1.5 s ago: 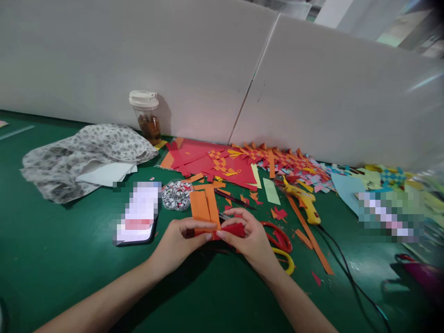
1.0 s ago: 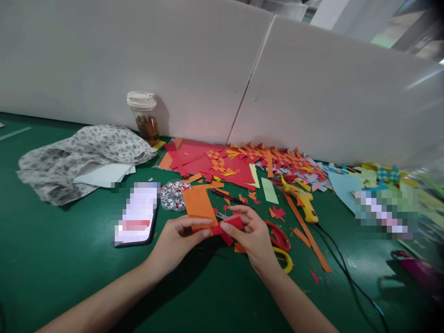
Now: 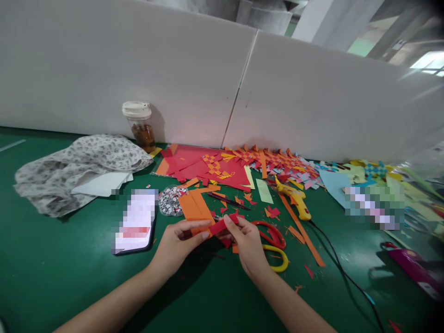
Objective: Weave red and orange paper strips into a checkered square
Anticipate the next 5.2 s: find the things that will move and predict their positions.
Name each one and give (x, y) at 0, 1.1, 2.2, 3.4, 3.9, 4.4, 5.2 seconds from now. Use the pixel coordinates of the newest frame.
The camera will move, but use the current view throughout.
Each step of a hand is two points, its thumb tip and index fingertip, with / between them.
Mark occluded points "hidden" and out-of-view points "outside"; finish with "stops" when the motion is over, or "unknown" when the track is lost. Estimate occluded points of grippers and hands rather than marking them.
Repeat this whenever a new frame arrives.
woven orange and red paper strips: (201, 216) (199, 216) (213, 212) (208, 216) (208, 215) (206, 216) (202, 218)
left hand: (208, 234)/(210, 224) (203, 230)/(207, 228) (178, 205)/(175, 199) (207, 229)/(207, 238) (210, 236)/(205, 228) (210, 237)/(209, 226) (210, 236)/(211, 225)
right hand: (225, 218)/(220, 223) (210, 234)/(209, 234) (220, 225)/(221, 225) (214, 232)/(215, 228) (215, 230)/(216, 228) (214, 232)/(214, 234) (218, 229)/(219, 225)

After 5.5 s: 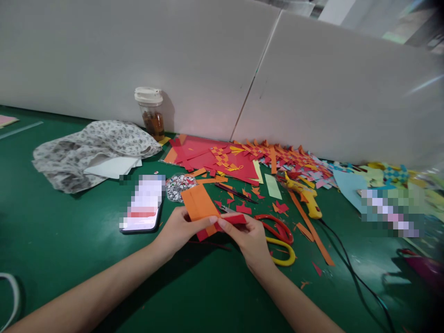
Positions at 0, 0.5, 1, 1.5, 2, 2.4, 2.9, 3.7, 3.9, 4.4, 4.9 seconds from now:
woven orange and red paper strips: (204, 211) (202, 213) (205, 206) (204, 208) (204, 207) (203, 207) (204, 206) (203, 210) (204, 210) (203, 211) (213, 205)
right hand: (221, 221)/(220, 217) (224, 219)/(222, 219) (223, 220)/(224, 216) (222, 219)/(226, 212) (223, 220)/(228, 211) (222, 221)/(227, 211) (223, 221)/(229, 211) (221, 221)/(224, 216) (225, 216)/(225, 216) (219, 225)/(220, 217) (224, 218)/(228, 211)

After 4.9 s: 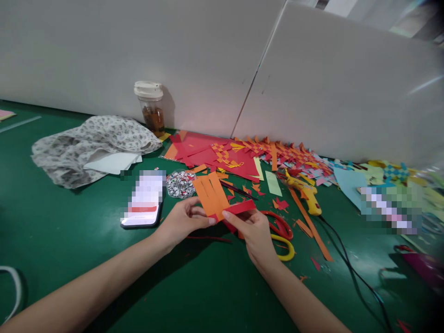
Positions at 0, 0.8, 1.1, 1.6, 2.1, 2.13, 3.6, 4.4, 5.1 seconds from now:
woven orange and red paper strips: (214, 201) (216, 200) (215, 200) (214, 201) (237, 188) (240, 187) (216, 204) (182, 177) (196, 185)
folded red paper strip: (207, 238) (207, 238) (207, 238) (207, 238) (207, 238) (207, 238) hidden (207, 209) (205, 220)
left hand: (218, 222)/(217, 203) (218, 220)/(213, 202) (218, 223)/(214, 203) (219, 222)/(215, 203) (210, 225)/(206, 212) (210, 231)/(204, 215) (219, 221)/(222, 217) (200, 189)/(196, 189) (210, 199)/(207, 197)
right hand: (225, 213)/(229, 207) (222, 216)/(231, 209) (221, 217)/(229, 210) (219, 218)/(224, 212) (239, 203)/(246, 200) (241, 201)/(248, 199) (222, 217)/(225, 215) (219, 214)/(221, 199) (214, 223)/(210, 224)

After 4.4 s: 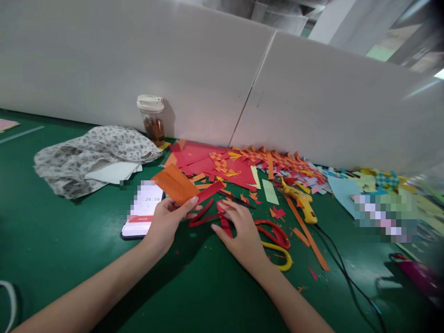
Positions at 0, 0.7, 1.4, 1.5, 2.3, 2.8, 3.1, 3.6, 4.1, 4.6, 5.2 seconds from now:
woven orange and red paper strips: (182, 188) (195, 195) (191, 191) (202, 200) (210, 240) (210, 242) (211, 241) (209, 240) (209, 240) (209, 237) (208, 236)
folded red paper strip: (205, 219) (204, 230) (225, 221) (228, 219) (245, 208) stops
left hand: (199, 199)/(195, 199) (209, 210)/(206, 208) (205, 208)/(202, 205) (209, 216)/(206, 212) (202, 248)/(191, 253) (201, 227)/(202, 223) (201, 234)/(200, 238) (183, 264)/(200, 258) (185, 267)/(200, 261) (188, 268)/(199, 261) (183, 239)/(189, 245)
right hand: (218, 224)/(219, 208) (213, 233)/(209, 234) (228, 220)/(221, 215) (226, 227)/(218, 220) (244, 210)/(248, 198) (243, 211)/(246, 200) (249, 207)/(251, 196) (223, 264)/(210, 256) (225, 267)/(213, 260) (216, 266)/(205, 254) (216, 273)/(200, 261)

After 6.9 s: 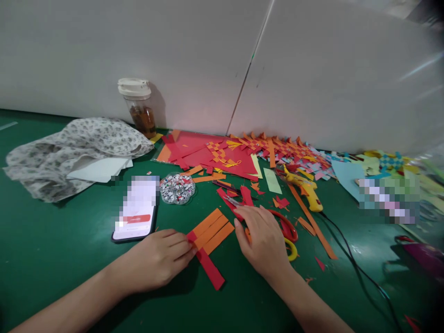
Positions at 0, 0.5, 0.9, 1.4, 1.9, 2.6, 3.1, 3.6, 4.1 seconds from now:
left hand: (188, 256)/(200, 254) (185, 256)/(198, 254) (187, 257)/(198, 256) (185, 253)/(198, 255) (184, 252)/(202, 240) (191, 252)/(199, 244) (190, 253)/(204, 228) (192, 257)/(198, 256) (192, 258)/(201, 255)
right hand: (240, 221)/(235, 211) (245, 215)/(242, 201) (238, 221)/(233, 208) (215, 248)/(215, 229) (212, 295)/(200, 266) (222, 248)/(214, 236) (214, 248)/(216, 234) (222, 241)/(219, 230) (247, 214)/(253, 212)

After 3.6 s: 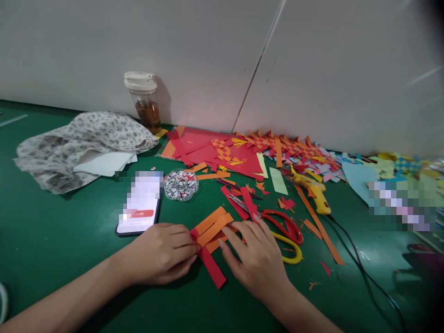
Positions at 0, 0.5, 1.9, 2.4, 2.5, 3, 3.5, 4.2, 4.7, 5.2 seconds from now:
folded red paper strip: (249, 203) (250, 203) (277, 181) stops
left hand: (194, 254)/(200, 254) (195, 256)/(203, 253) (196, 241)/(189, 239) (194, 241)/(186, 239) (193, 241)/(186, 237) (197, 241)/(192, 235) (196, 241)/(193, 236) (195, 244)/(192, 238) (198, 252)/(192, 238) (198, 251)/(192, 239)
right hand: (226, 240)/(222, 228) (251, 214)/(257, 212) (214, 221)/(220, 209) (206, 248)/(198, 218) (208, 252)/(200, 219) (213, 248)/(199, 227) (230, 240)/(235, 228) (208, 277)/(198, 257) (229, 246)/(221, 239) (274, 178)/(281, 179)

